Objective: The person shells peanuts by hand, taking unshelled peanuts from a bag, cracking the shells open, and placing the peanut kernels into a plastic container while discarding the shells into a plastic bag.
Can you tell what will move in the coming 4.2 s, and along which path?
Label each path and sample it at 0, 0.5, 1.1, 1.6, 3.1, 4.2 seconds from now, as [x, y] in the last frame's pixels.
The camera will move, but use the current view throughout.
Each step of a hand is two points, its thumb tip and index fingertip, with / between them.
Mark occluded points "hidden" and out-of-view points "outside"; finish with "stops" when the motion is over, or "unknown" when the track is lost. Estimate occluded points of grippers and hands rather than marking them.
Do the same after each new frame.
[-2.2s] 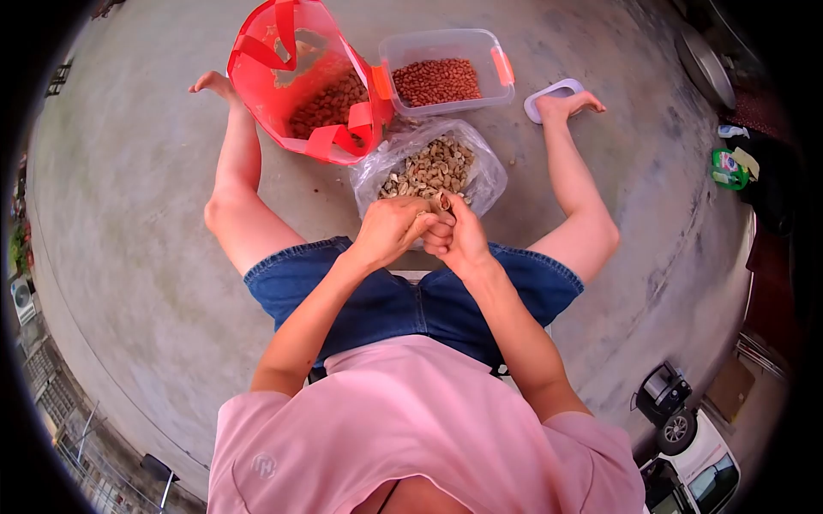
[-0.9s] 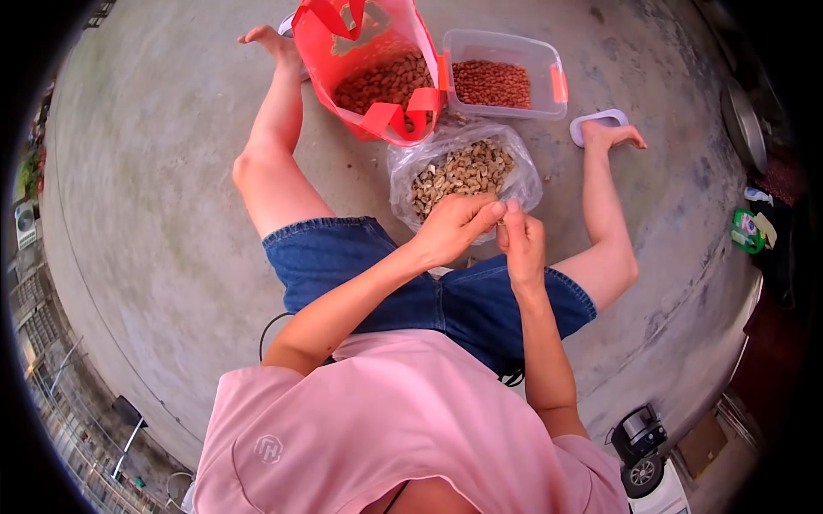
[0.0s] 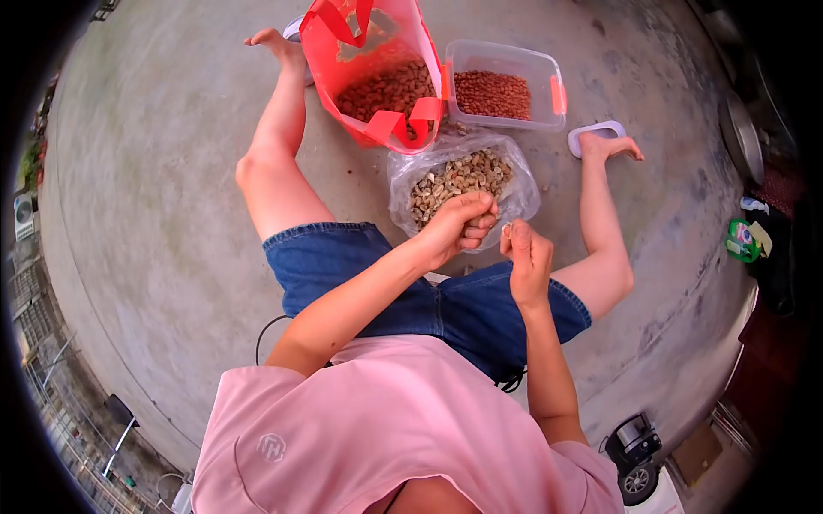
peanut in shell: [507, 230] [510, 233] [495, 242] hidden hidden hidden
left hand: [487, 191]/[488, 214] [503, 240]/[494, 228] [467, 187]/[484, 214] [448, 170]/[495, 181] [484, 224]/[492, 219] [470, 192]/[483, 182]
right hand: [515, 223]/[503, 242] [525, 224]/[511, 244] [487, 235]/[504, 237] [494, 227]/[502, 210] [505, 216]/[489, 196] [517, 223]/[506, 231]

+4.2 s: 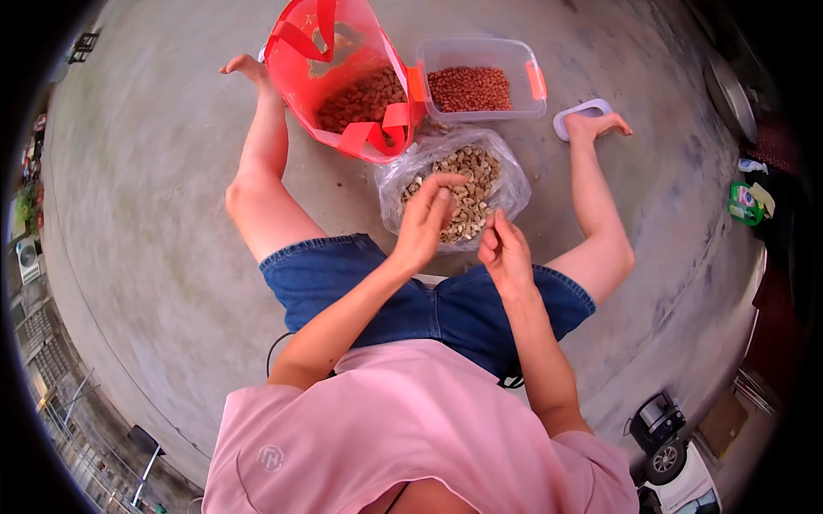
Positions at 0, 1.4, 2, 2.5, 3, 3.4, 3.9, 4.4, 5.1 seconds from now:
handful of unshelled peanuts: hidden hidden [400, 181] [411, 199] [444, 209] [441, 209] hidden hidden hidden
left hand: [447, 193]/[460, 181] [390, 116]/[387, 111] [404, 128]/[429, 156] [442, 197]/[458, 187] [481, 208]/[484, 209] [467, 205]/[468, 207] [477, 209]/[465, 220] [476, 220]/[472, 222] [455, 229]/[447, 230]
right hand: [501, 217]/[491, 227] [565, 143]/[557, 153] [433, 191]/[444, 161] [484, 215]/[470, 179] [478, 204]/[467, 185] [470, 199]/[455, 190] [487, 200]/[477, 202] [495, 187]/[476, 220] [485, 196]/[460, 205]

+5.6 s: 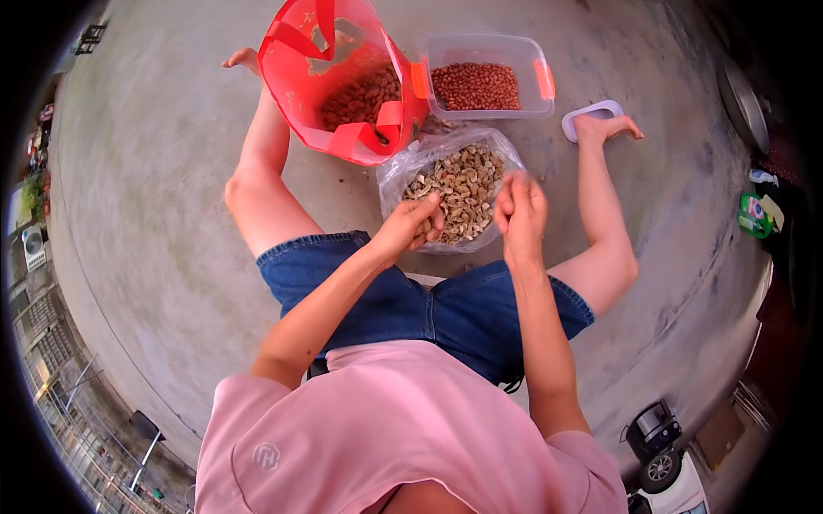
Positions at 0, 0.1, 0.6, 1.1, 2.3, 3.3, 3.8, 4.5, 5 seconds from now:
handful of unshelled peanuts: [428, 225] [428, 221] [440, 219] [430, 217] [418, 216] [436, 229] [438, 218] [441, 202] [421, 203]
peanut in shell: hidden hidden hidden [472, 212] [457, 220] [484, 209] hidden hidden hidden
left hand: [433, 195]/[445, 226] [429, 182]/[460, 212] [445, 172]/[478, 198] [466, 225]/[472, 202] [448, 207]/[464, 217] [438, 190]/[468, 222] [448, 205]/[451, 197] [427, 163]/[457, 168] [458, 210]/[460, 190]
right hand: [520, 174]/[501, 183] [533, 118]/[524, 123] [460, 218]/[457, 200] [486, 209]/[463, 197] [468, 215]/[454, 196] [490, 212]/[495, 198] [488, 207]/[472, 204] [447, 209]/[449, 195] [474, 207]/[469, 185]

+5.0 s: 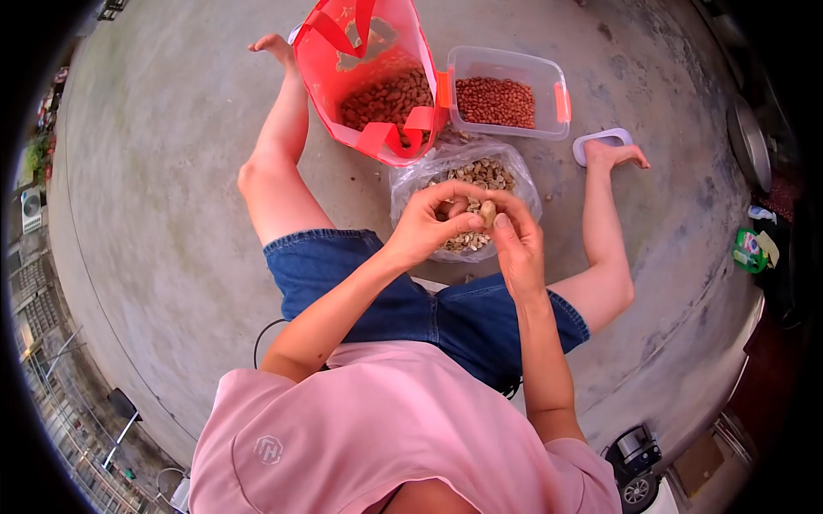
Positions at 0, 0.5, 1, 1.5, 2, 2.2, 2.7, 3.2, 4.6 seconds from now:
peanut in shell: [487, 212] [490, 214] [481, 215] [490, 219] [494, 214] [504, 220] [515, 227] hidden hidden
left hand: [480, 219]/[483, 200] [491, 223]/[497, 222] [478, 207]/[487, 224] [484, 222]/[497, 215] [470, 243]/[502, 232] [471, 235]/[494, 212] [469, 238]/[489, 211] [470, 220]/[480, 201] [492, 249]/[503, 237]
right hand: [497, 217]/[492, 196] [485, 218]/[482, 200] [499, 208]/[484, 197] [513, 208]/[496, 199] [504, 208]/[487, 208] [510, 216]/[493, 213] [520, 221]/[505, 217] [520, 228]/[506, 225] [524, 245]/[516, 243]

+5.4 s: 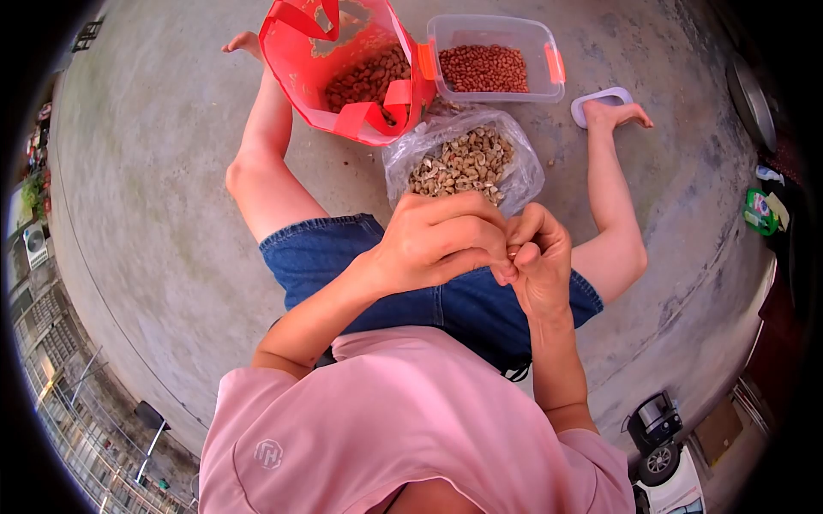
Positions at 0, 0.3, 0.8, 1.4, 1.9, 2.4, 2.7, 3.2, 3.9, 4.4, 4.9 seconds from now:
peanut in shell: hidden hidden hidden hidden [453, 208] [511, 192] [498, 200] [486, 185] [474, 183] [495, 194] hidden
left hand: [501, 257]/[496, 251] [500, 259]/[493, 251] [499, 258]/[493, 250] [473, 219]/[465, 219] [440, 151]/[494, 163] [474, 178]/[476, 155] [497, 210]/[510, 208] [483, 191]/[492, 210] [468, 180]/[483, 189] [483, 191]/[485, 188] [446, 197]/[447, 178]
right hand: [532, 255]/[514, 244] [528, 254]/[513, 245] [526, 254]/[512, 245] [559, 108]/[565, 93] [465, 219]/[468, 194] [508, 198]/[501, 179] [507, 214]/[493, 169] [497, 186]/[481, 177] [488, 177]/[470, 165] [499, 193]/[502, 190] [500, 190]/[504, 175]

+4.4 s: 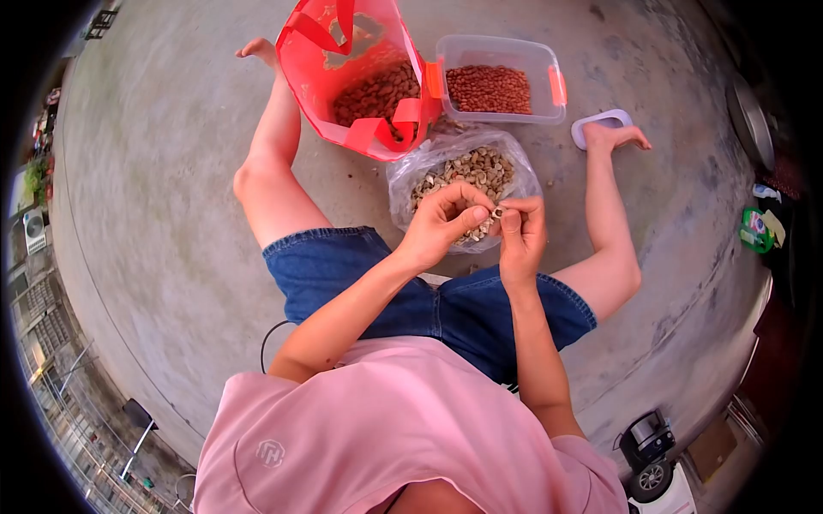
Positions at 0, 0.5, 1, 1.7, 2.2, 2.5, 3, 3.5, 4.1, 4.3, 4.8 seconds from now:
handful of unshelled peanuts: hidden hidden hidden hidden [391, 131] [448, 199] [445, 204] [465, 214] [461, 216] [453, 209] [432, 190]
left hand: [486, 209]/[487, 206] [449, 213]/[450, 195] [386, 99]/[384, 87] [405, 135]/[403, 130] [389, 94]/[412, 113] [442, 169]/[463, 183] [480, 199]/[493, 185] [499, 213]/[501, 217] [489, 207]/[496, 223] [496, 224]/[500, 207] [453, 179]/[462, 182]
right hand: [500, 212]/[503, 209] [500, 209]/[504, 194] [508, 187]/[502, 197] [524, 187]/[515, 195] [455, 164]/[463, 137] [484, 211]/[492, 189] [517, 200]/[507, 195] [491, 212]/[484, 196] [517, 195]/[491, 185] [512, 192]/[483, 192] [551, 138]/[534, 132]

